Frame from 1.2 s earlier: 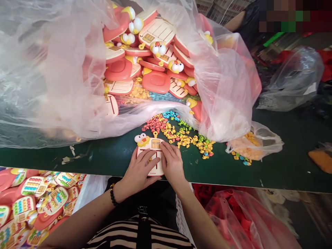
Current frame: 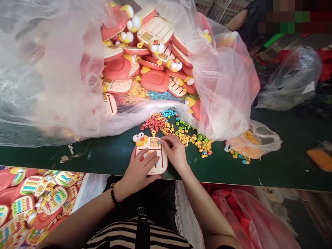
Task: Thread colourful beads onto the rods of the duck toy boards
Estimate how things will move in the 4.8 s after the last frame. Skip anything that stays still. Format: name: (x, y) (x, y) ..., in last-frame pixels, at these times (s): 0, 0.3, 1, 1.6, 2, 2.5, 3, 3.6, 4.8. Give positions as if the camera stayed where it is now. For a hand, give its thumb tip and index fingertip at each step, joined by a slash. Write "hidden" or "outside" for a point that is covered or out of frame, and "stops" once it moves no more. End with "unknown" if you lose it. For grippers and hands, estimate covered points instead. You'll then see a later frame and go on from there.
small blue bead: (160, 142) (161, 142) (158, 151) (156, 160) (155, 162) stops
small blue bead: hidden hidden hidden hidden hidden hidden (171, 118) (163, 134) (156, 158)
left hand: (159, 174)/(160, 158) (159, 175)/(160, 158) (158, 174)/(160, 158) (160, 172)/(155, 151) (160, 174)/(156, 152) stops
right hand: (163, 140)/(159, 141) (167, 141)/(160, 137) (162, 150)/(154, 140) (161, 159)/(152, 148) (172, 116)/(166, 112) (177, 122)/(169, 118) (170, 120)/(168, 118) (165, 134)/(162, 133) (187, 150)/(185, 143)

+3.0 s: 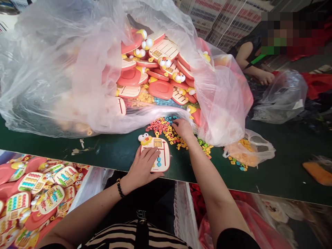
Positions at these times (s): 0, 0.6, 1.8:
small blue bead: (174, 122) (166, 135) (159, 157)
right hand: (173, 124)/(171, 122) (169, 135)/(166, 134) (188, 150)/(186, 145)

